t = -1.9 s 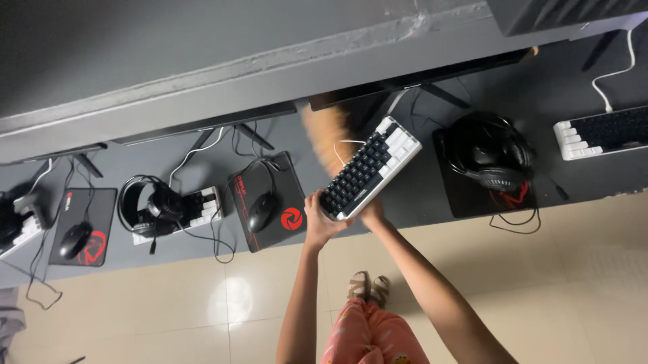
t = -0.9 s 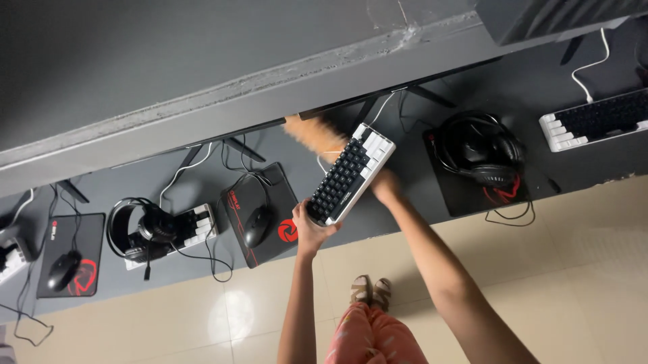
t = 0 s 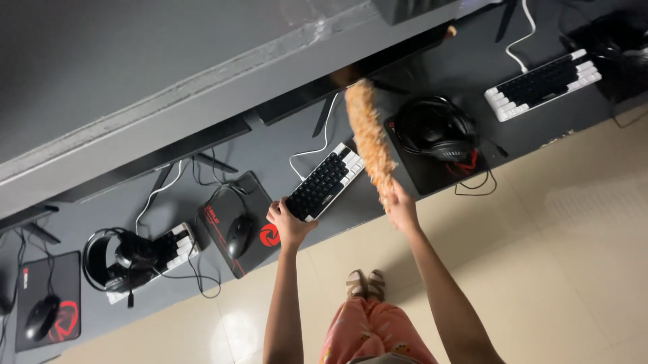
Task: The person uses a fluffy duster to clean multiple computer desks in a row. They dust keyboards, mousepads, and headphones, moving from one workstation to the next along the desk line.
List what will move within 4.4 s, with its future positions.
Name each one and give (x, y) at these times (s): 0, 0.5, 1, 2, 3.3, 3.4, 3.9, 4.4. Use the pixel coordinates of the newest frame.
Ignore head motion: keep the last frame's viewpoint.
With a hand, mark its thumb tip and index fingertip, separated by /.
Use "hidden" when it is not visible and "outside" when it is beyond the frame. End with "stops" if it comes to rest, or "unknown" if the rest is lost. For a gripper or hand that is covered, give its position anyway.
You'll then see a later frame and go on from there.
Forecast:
fluffy orange duster: (371, 136) (432, 142) (553, 125) (456, 136) (487, 139) (488, 142) (447, 173) (482, 140)
black headphones: (433, 128) (433, 128) (418, 131) (305, 170) (311, 168) stops
black wired mouse: hidden hidden hidden hidden (447, 134) (440, 132) (397, 142) (382, 160)
left hand: (315, 222)/(286, 197) (337, 196)/(303, 185) (473, 161)/(457, 138) (356, 194)/(332, 178) (454, 145)/(435, 129) (460, 141)/(438, 121) (406, 148)/(390, 136) (392, 159)/(385, 165)
right hand: (388, 190)/(389, 176) (446, 214)/(451, 196) (559, 185)/(567, 169) (490, 191)/(488, 175) (513, 190)/(507, 175) (515, 195)/(511, 181) (501, 224)/(493, 210) (499, 195)/(498, 178)

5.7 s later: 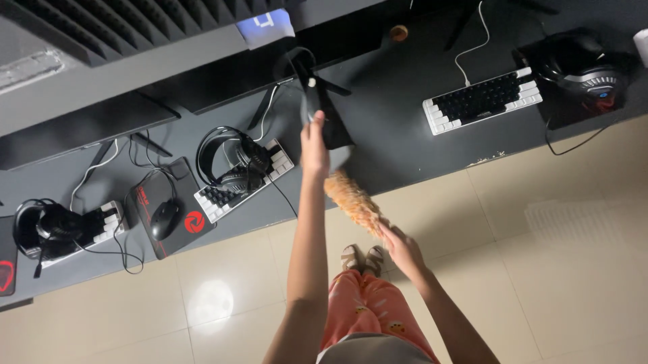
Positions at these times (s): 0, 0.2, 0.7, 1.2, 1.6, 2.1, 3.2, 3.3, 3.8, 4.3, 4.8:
fluffy orange duster: (351, 199) (394, 149) (308, 129) (402, 104) (347, 85) (323, 99) (398, 167) (445, 174) (543, 117) (521, 121) (547, 110)
black wired mouse: (311, 99) (287, 104) (284, 122) (314, 128) (326, 172) (332, 156) stops
black mousepad with red logo: (326, 119) (308, 122) (303, 136) (343, 142) (338, 156) (339, 155) (338, 154) stops
left hand: (317, 115)/(326, 115) (292, 119)/(296, 115) (289, 136)/(290, 127) (314, 143)/(320, 135) (335, 179)/(318, 177) (346, 166)/(317, 161) (382, 167)/(372, 149) (391, 167)/(381, 150) (453, 140)/(438, 111) (465, 127)/(450, 83) (465, 136)/(436, 111)
right hand: (388, 237)/(380, 222) (389, 210)/(392, 190) (343, 170)/(341, 165) (390, 161)/(394, 145) (361, 126)/(357, 117) (355, 132)/(349, 116) (431, 223)/(430, 210) (459, 241)/(464, 221) (534, 184)/(546, 164) (563, 181)/(562, 164) (546, 183)/(550, 167)

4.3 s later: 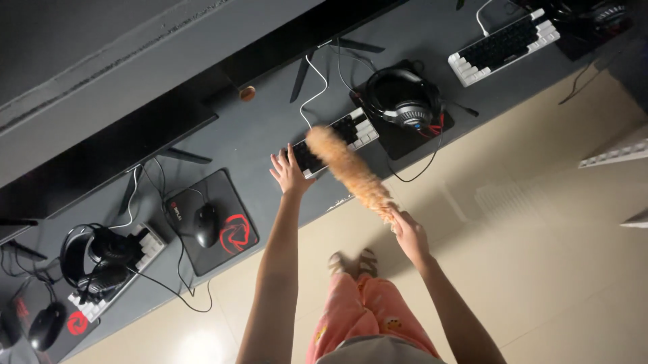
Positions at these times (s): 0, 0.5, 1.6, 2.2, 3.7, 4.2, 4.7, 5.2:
fluffy orange duster: (350, 172) (372, 156) (251, 138) (298, 105) (349, 123) (455, 71) (480, 63) (391, 110)
black and white keyboard: (329, 145) (312, 150) (302, 140) (300, 145) (303, 156) (300, 165) stops
black and silver headphones: (403, 98) (403, 98) (403, 98) (403, 98) (403, 98) (403, 98) (401, 102) (292, 152)
left hand: (315, 181)/(287, 145) (307, 195)/(277, 175) (290, 194)/(257, 168) (289, 196)/(255, 171) (290, 199)/(261, 169) (418, 143)/(398, 110) (438, 127)/(411, 106) (333, 167)/(300, 163)
right hand: (397, 222)/(392, 206) (385, 225)/(388, 208) (301, 164)/(302, 152) (327, 149)/(328, 148) (376, 180)/(376, 163) (469, 141)/(475, 122) (506, 131)/(509, 110) (436, 157)/(432, 140)

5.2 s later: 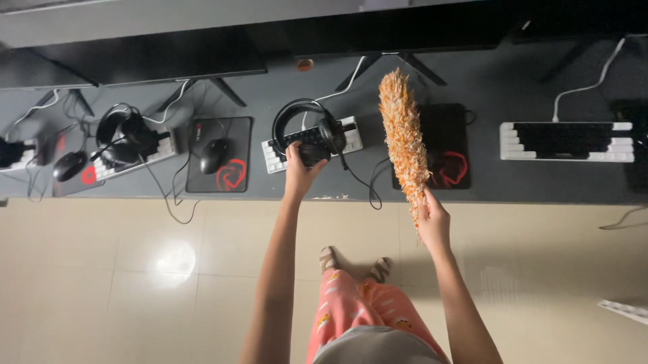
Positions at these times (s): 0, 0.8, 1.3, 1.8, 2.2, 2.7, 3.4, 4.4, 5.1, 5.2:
fluffy orange duster: (404, 140) (489, 155) (495, 169) (466, 151) (454, 146) (488, 185) (422, 114) (434, 94) (499, 89) (494, 93)
black wired mouse: hidden (435, 152) (432, 143) (375, 150) (410, 162) (427, 113) (380, 96) (416, 105) (391, 157) (397, 156)
black mousepad with red logo: (435, 147) (435, 147) (435, 147) (435, 147) (436, 148) (439, 135) (388, 121) (424, 125) (412, 145) (414, 143)
left hand: (326, 161)/(301, 142) (427, 185)/(420, 168) (438, 164)/(416, 138) (385, 157)/(367, 154) (424, 171)/(401, 170) (417, 127)/(421, 129) (372, 114)/(378, 112) (407, 121)/(421, 119) (405, 164)/(385, 160) (409, 160)/(388, 154)
right hand: (420, 203)/(426, 185) (478, 216)/(489, 204) (492, 238)/(500, 216) (468, 218)/(474, 199) (467, 208)/(471, 194) (466, 250)/(480, 232) (419, 169)/(419, 162) (438, 128)/(438, 121) (471, 140)/(480, 123) (475, 146)/(486, 126)

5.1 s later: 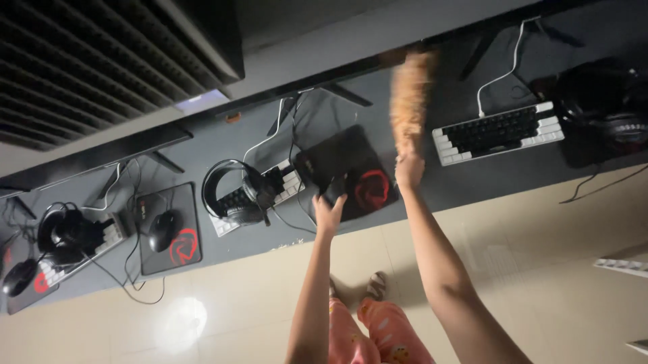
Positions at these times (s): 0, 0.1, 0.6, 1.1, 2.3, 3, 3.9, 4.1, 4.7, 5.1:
fluffy orange duster: (410, 103) (404, 110) (382, 183) (458, 187) (591, 173) (510, 150) (418, 101) (507, 54) (540, 103) (552, 122)
black wired mouse: (335, 187) (341, 184) (349, 191) (342, 193) stops
black and white keyboard: (497, 133) (497, 133) (497, 133) (497, 133) (492, 139) (498, 109) (497, 111) (495, 115) (474, 139) (468, 140)
left hand: (344, 196)/(326, 194) (347, 191)/(328, 187) (359, 208)/(332, 191) (395, 201)/(380, 174) (482, 174)/(459, 138) (487, 163)/(456, 132) (489, 158)/(457, 125) (486, 160)/(452, 127) (463, 174)/(440, 137) (459, 173)/(440, 134)
right hand: (400, 156)/(404, 138) (402, 163)/(406, 143) (407, 246)/(408, 228) (466, 263)/(471, 244) (598, 248)/(604, 230) (544, 187)/(541, 173) (471, 136)/(475, 120) (495, 115)/(489, 117) (543, 167)/(547, 154) (573, 190)/(569, 179)

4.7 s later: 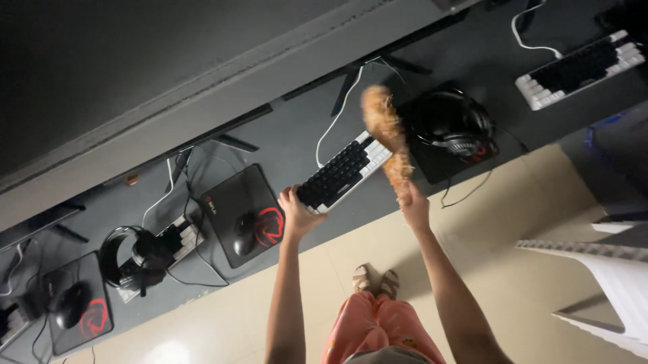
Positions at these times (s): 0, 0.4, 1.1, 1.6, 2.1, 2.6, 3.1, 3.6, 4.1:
fluffy orange duster: (387, 136) (391, 157) (536, 123) (555, 124) (432, 153) (484, 129) (508, 135) (512, 118) (448, 146)
black headphones: (453, 123) (453, 123) (447, 119) (442, 130) (329, 170) stops
black wired mouse: hidden hidden hidden hidden (466, 132) (466, 132) (463, 119) (431, 130) (439, 155)
left hand: (325, 213)/(297, 184) (326, 210)/(301, 179) (476, 171)/(471, 135) (487, 170)/(479, 148) (365, 202)/(353, 184) (420, 200)/(424, 188) (482, 128)/(443, 112) (454, 156)/(421, 128) (461, 160)/(421, 143)
right hand: (399, 193)/(403, 180) (415, 215)/(415, 204) (544, 201)/(553, 183) (578, 187)/(575, 171) (477, 199)/(470, 184) (513, 180)/(511, 166) (534, 188)/(535, 174) (555, 183)/(554, 163) (500, 181)/(491, 169)

